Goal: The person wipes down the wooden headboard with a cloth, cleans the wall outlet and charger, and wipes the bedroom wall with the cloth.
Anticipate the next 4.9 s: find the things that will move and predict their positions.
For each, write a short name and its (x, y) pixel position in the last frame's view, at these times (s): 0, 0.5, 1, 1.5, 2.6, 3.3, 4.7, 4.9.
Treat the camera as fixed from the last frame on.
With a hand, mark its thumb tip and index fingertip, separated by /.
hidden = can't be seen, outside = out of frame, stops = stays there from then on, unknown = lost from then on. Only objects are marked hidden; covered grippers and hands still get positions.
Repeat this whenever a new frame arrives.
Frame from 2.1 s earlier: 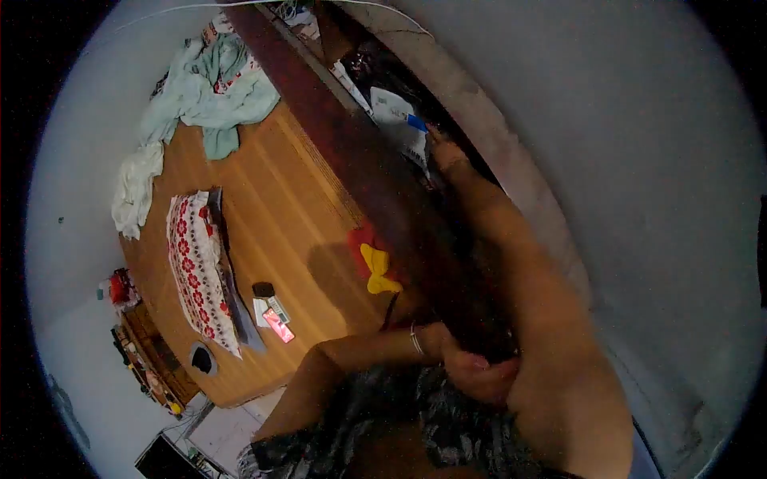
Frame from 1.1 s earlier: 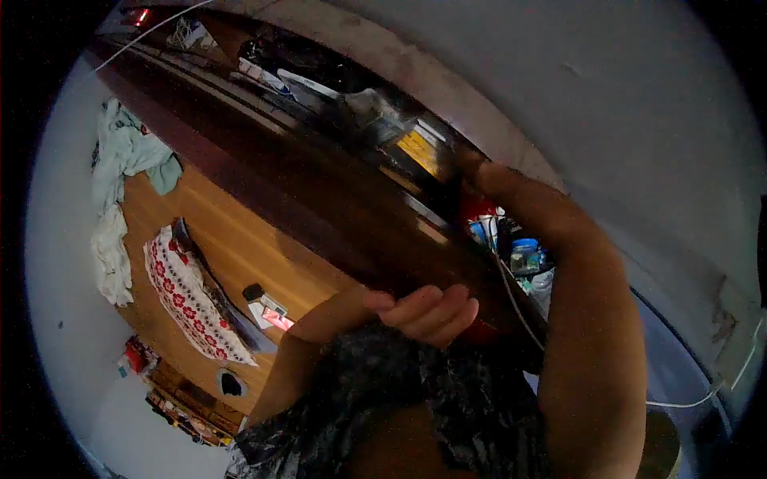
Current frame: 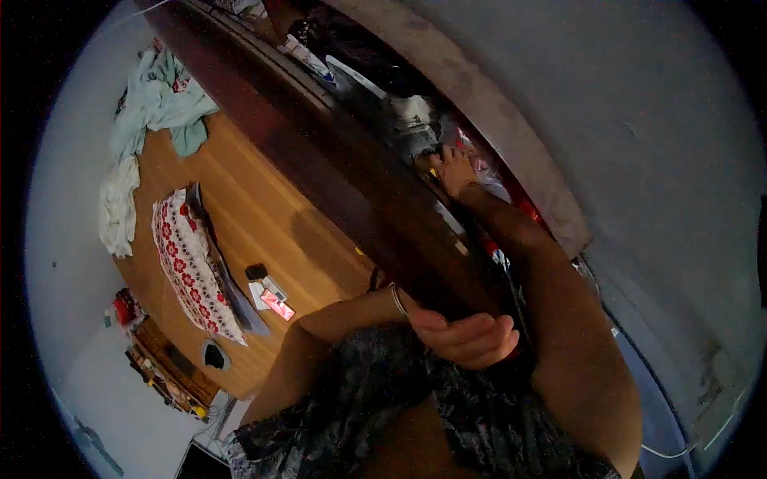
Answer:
green cloth: hidden hidden (436, 260) (436, 260) (566, 360) (643, 361) outside outside
dark red wooden headboard lid: (330, 162) (330, 164) (403, 108) (462, 88) (454, 189) stops
left hand: (487, 344)/(506, 327) (485, 349)/(505, 334) (570, 300)/(595, 266) (616, 222)/(629, 203) (502, 320)/(507, 303) (601, 359)/(631, 355) (681, 446)/(699, 456) (677, 448)/(697, 457)
right hand: (439, 166)/(438, 147) (426, 151)/(418, 125) (422, 112)/(410, 97) (532, 19)/outside (583, 396)/(592, 386) (631, 363)/(629, 363) unknown

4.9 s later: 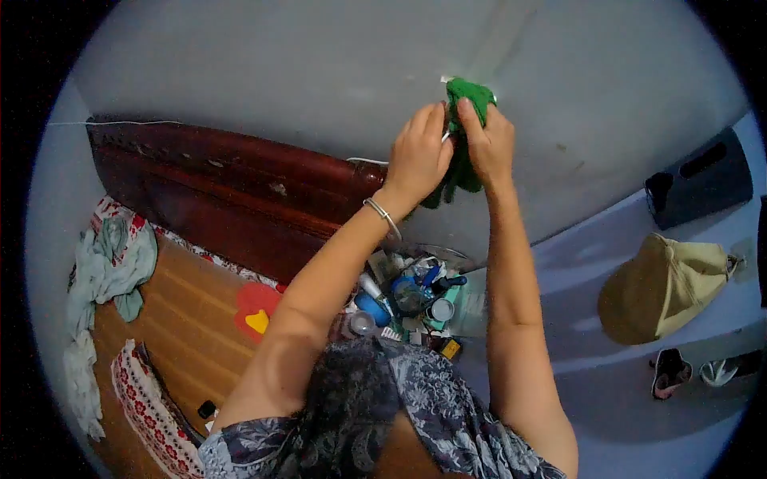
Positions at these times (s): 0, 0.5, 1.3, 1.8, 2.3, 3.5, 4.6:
green cloth: (464, 134) (464, 163) (476, 220) (354, 141) (388, 157) (396, 92) hidden
left hand: (446, 139)/(441, 104) (463, 122)/(445, 100) (449, 112)/(438, 98) (339, 112)/(333, 100) (387, 127)/(401, 110) (416, 39)/(428, 18) unknown
right hand: (465, 107)/(466, 115) (455, 134)/(447, 142) (484, 205)/(469, 185) (465, 152)/(482, 125) (448, 137)/(472, 104) (486, 145)/(515, 115) unknown

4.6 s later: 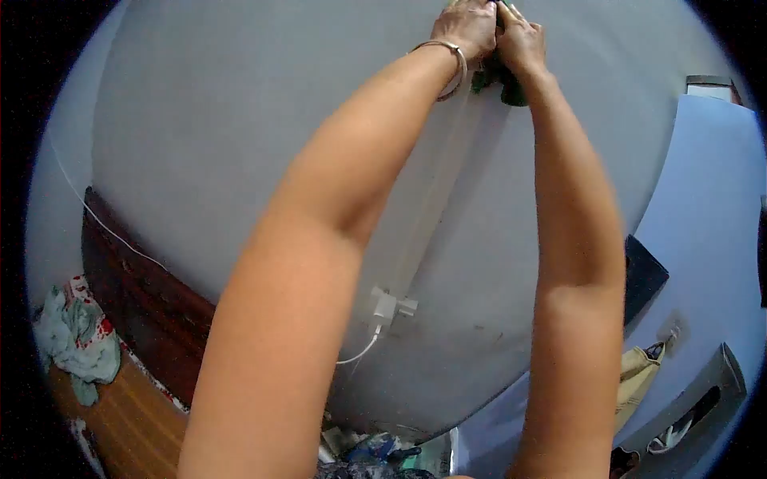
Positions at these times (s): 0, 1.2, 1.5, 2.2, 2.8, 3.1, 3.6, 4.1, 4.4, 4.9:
green cloth: (500, 78) (395, 270) (414, 293) (407, 306) (373, 407) (316, 469) (197, 417) (159, 387) (146, 341) (188, 102)
left hand: (482, 14)/outside (366, 278)/(379, 275) (378, 278)/(387, 276) (367, 344)/(377, 331) outside outside (218, 441)/(220, 442) (199, 442)/(203, 445) (147, 382)/(162, 381) (177, 109)/(183, 123)
right hand: (493, 23)/(500, 4) (408, 289)/(395, 274) (426, 284)/(412, 273) (431, 305)/(417, 292) (386, 396)/(377, 369) (319, 445)/(312, 447) (195, 406)/(200, 409) (163, 377)/(162, 380) (159, 334)/(152, 328) (220, 84)/(241, 65)

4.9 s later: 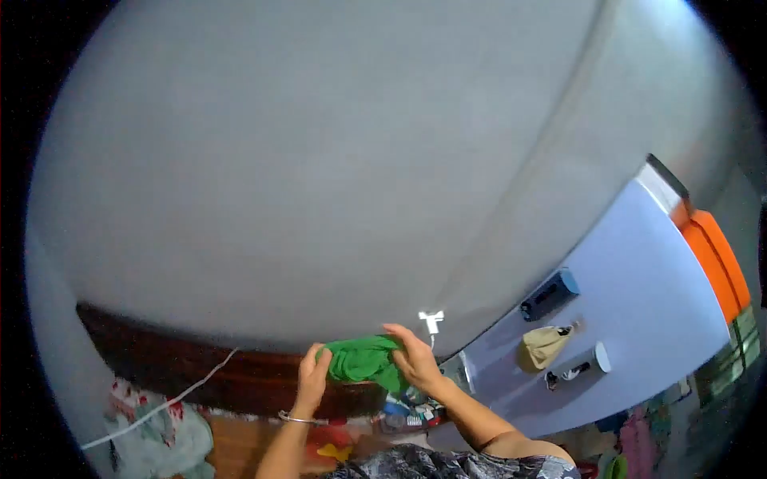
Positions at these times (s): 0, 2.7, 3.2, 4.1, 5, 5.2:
green cloth: (366, 360) hidden (483, 244) (506, 399) (502, 330) (493, 225)

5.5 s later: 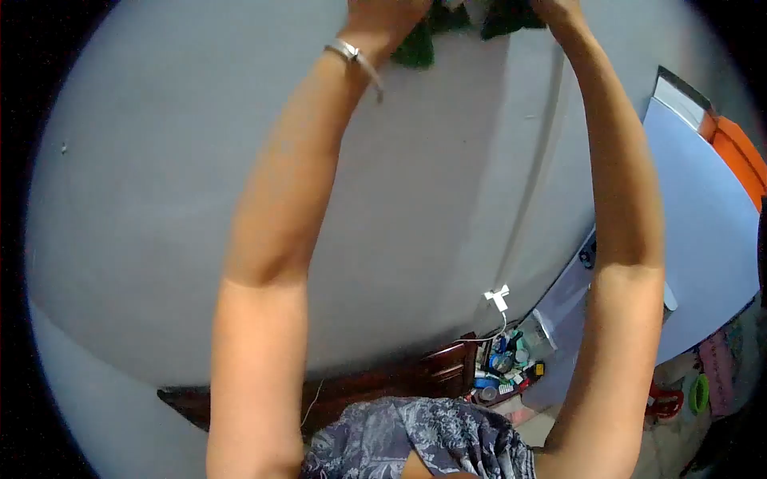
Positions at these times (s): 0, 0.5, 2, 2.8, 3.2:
green cloth: (461, 20) (458, 189) (440, 79) (114, 89) (287, 18)
left hand: outside (445, 218)/(451, 209) (402, 94)/(411, 79) (112, 94)/(101, 83) (272, 70)/(271, 44)
right hand: outside (484, 216)/(478, 202) (459, 96)/(467, 67) (120, 57)/(110, 54) outside

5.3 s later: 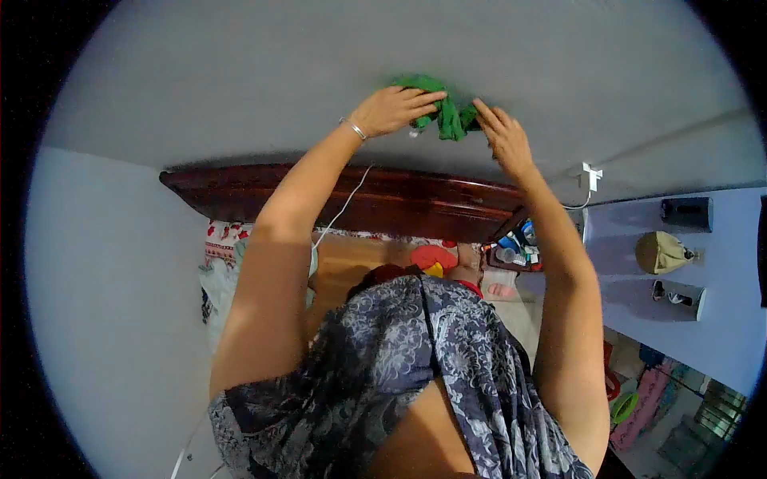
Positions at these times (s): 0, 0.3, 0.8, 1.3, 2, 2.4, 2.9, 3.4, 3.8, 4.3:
green cloth: (443, 108) (420, 125) (398, 155) (502, 122) hidden hidden hidden hidden hidden hidden
left hand: (412, 106)/(428, 100) (380, 138)/(392, 118) (370, 138)/(383, 133) (491, 97)/(498, 68) unknown
right hand: (490, 126)/(481, 111) (469, 157)/(471, 143) (415, 152)/(413, 140) (493, 175)/(536, 94) unknown

